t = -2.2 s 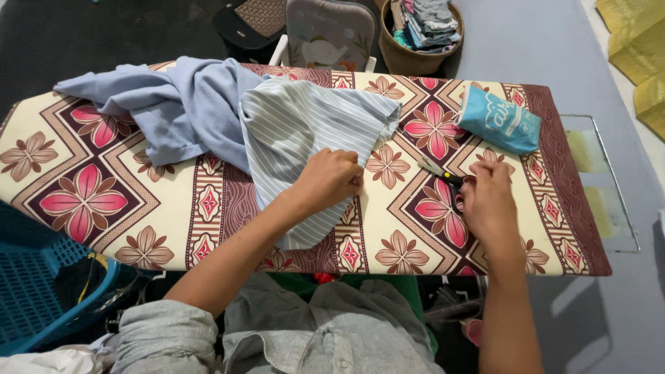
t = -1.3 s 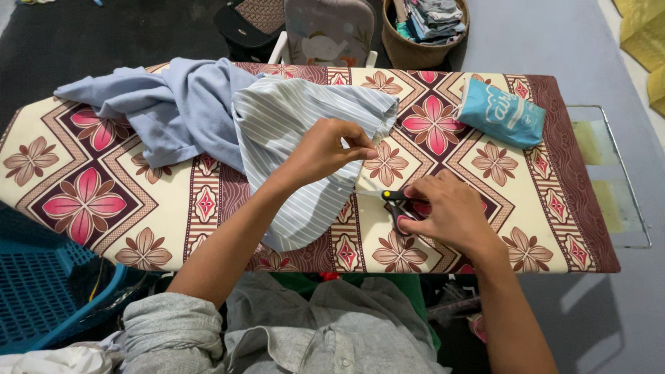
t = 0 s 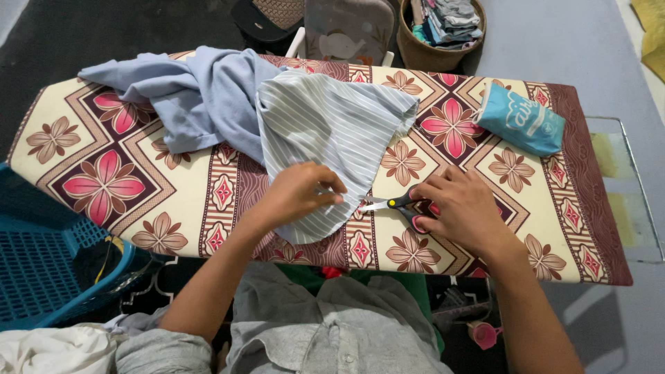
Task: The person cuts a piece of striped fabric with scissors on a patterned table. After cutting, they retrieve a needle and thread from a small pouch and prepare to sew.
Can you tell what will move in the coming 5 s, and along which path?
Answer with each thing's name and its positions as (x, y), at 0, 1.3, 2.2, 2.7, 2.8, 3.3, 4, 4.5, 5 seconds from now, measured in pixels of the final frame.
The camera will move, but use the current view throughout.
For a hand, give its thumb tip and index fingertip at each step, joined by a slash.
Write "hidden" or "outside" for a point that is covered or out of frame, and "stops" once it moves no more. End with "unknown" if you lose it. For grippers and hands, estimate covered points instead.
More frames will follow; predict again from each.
black-handled scissors: (398, 204) (453, 160) (431, 109) (390, 97) (401, 94) (436, 79) (384, 95) (405, 110) (415, 134)
light blue garment with striped fabric: (294, 133) (297, 126) (281, 109) (281, 110) (281, 110) (283, 110) (284, 113) (280, 106) (281, 108)
left hand: (343, 204)/(341, 194) (375, 188)/(394, 163) (327, 110)/(327, 107) (355, 128)/(351, 118) (359, 142)/(346, 143) (359, 130)/(361, 130) (369, 157)/(375, 135) (367, 127)/(364, 126) (369, 118)/(364, 124)
right hand: (413, 223)/(416, 196) (462, 180)/(470, 167) (409, 138)/(431, 113) (376, 130)/(387, 119) (382, 124)/(392, 113) (413, 106)/(425, 98) (378, 126)/(391, 111) (397, 146)/(416, 116) (439, 154)/(438, 128)

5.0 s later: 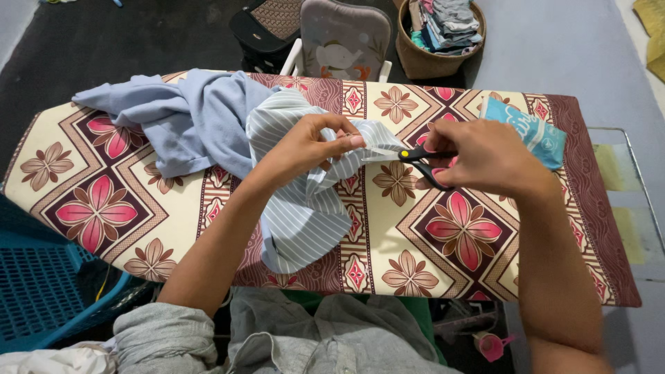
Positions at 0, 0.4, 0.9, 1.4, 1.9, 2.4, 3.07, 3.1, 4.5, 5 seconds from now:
black-handled scissors: (410, 156) (402, 150) (404, 144) (408, 153) (411, 163) (493, 141) (443, 162) (442, 161) (418, 169) (441, 151)
light blue garment with striped fabric: (272, 133) (273, 134) (271, 135) (272, 135) (274, 134) (284, 142) stops
left hand: (362, 142)/(357, 147) (367, 144)/(364, 149) (370, 142)/(372, 140) (378, 143)/(375, 141) (381, 142)/(376, 143) (454, 209)/(452, 202) (374, 195)/(373, 160) (374, 194)/(370, 163) (378, 153)/(379, 149) (372, 148)/(373, 150)
right hand: (435, 176)/(435, 149) (433, 167)/(432, 141) (438, 155)/(436, 136) (440, 169)/(440, 140) (443, 171)/(445, 157) (489, 170)/(509, 161) (452, 188)/(462, 161) (451, 187)/(462, 160) (415, 196)/(431, 185) (428, 180)/(450, 168)

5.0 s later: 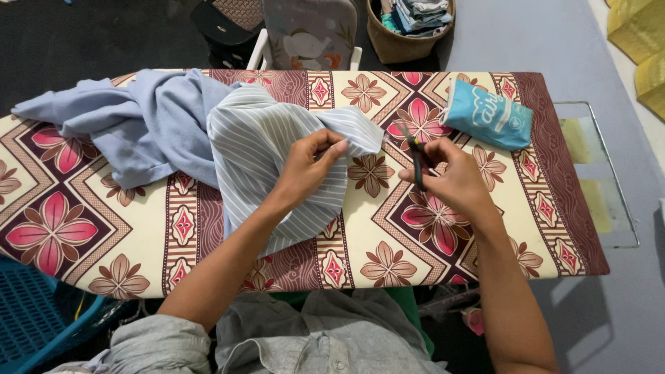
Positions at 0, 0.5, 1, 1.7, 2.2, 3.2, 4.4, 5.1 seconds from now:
black-handled scissors: (415, 146) (377, 129) (379, 143) (427, 136) (391, 175) (406, 162) (343, 140) (409, 128)
left hand: (344, 148)/(346, 149) (317, 124)/(320, 127) (320, 117)/(322, 115) (352, 148)/(351, 148) (361, 142)/(357, 141) (365, 147)/(362, 145) (325, 164)/(329, 134) (337, 143)/(336, 153)
right hand: (404, 176)/(424, 163) (365, 152)/(380, 139) (357, 162)/(372, 149) (398, 158)/(418, 149) (382, 201)/(406, 189) (391, 182)/(411, 184) (334, 164)/(345, 140) (379, 157)/(394, 149)

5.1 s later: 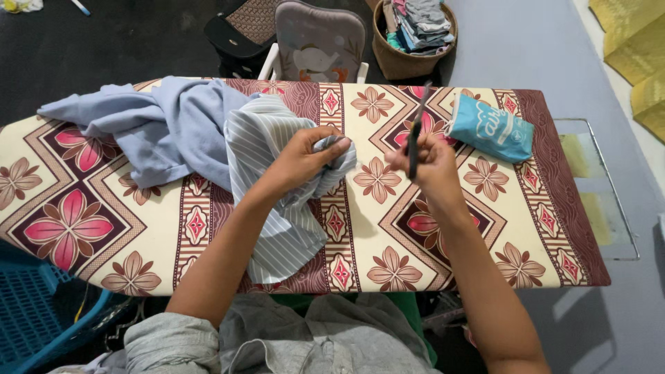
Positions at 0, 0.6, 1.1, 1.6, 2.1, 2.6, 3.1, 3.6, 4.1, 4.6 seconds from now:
black-handled scissors: (416, 131) (370, 167) (376, 164) (391, 134) (389, 179) (374, 169) (374, 165) (399, 148) (411, 168) (396, 164)
left hand: (347, 144)/(345, 154) (349, 141)/(349, 142) (349, 137)/(347, 142) (360, 168)/(354, 160) (348, 138)/(345, 133) (352, 142)/(349, 140) (353, 143)/(350, 143) (338, 152)/(335, 148) (302, 197)/(302, 186) (300, 179)/(306, 164)
right hand: (386, 158)/(401, 151) (360, 197)/(374, 188) (364, 191)/(379, 185) (367, 158)/(383, 151) (377, 201)/(393, 190) (364, 197)/(379, 191) (363, 189)/(379, 190) (384, 175)/(410, 157) (419, 197)/(428, 170) (368, 163)/(371, 146)

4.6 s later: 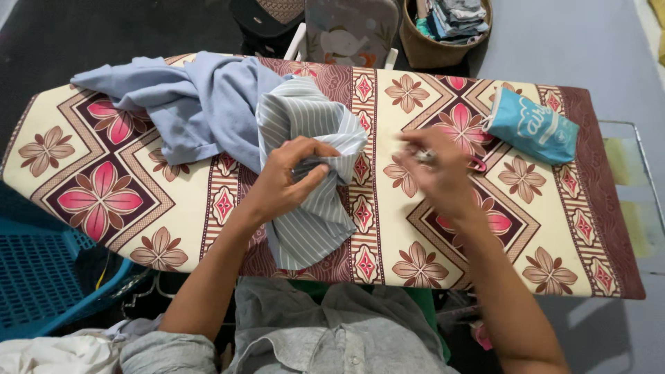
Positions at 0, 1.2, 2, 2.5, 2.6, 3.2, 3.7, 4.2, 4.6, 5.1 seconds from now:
black-handled scissors: (428, 158) (428, 158) (428, 158) (442, 161) (437, 158) (415, 156) (400, 145) (426, 161) (419, 190) (404, 174)
light blue garment with striped fabric: (281, 127) (263, 155) (276, 140) stops
left hand: (325, 170)/(332, 155) (257, 108)/(258, 99) (361, 157)/(349, 142) (357, 150)/(347, 142) (358, 150)/(350, 140) (360, 128)/(360, 128) (362, 128)/(359, 124) (369, 159)/(368, 119) (374, 159)/(360, 147) (378, 161)/(369, 150)
right hand: (395, 158)/(400, 140) (377, 181)/(400, 166) (403, 176)/(408, 171) (446, 186)/(462, 172) (441, 184)/(456, 175) (425, 187)/(432, 160) (417, 172)/(425, 149) (434, 190)/(441, 173) (429, 218)/(438, 202) (410, 205)/(416, 196)

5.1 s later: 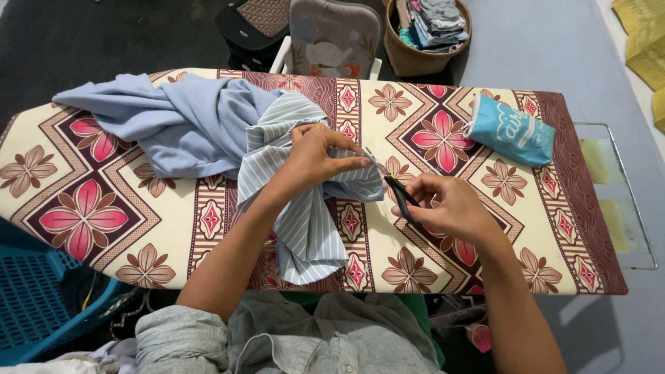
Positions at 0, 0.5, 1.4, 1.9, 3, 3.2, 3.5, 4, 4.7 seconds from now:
black-handled scissors: (393, 182) (393, 180) (400, 175) (408, 176) (404, 188) (401, 188) (395, 182) stops
right hand: (400, 211)/(407, 203) (405, 206)/(407, 202) (406, 203)/(410, 200) (416, 204)/(425, 181) (402, 222)/(425, 200) (398, 223)/(419, 202) (396, 213)/(411, 197) (400, 212)/(408, 205) (396, 211)/(405, 205)

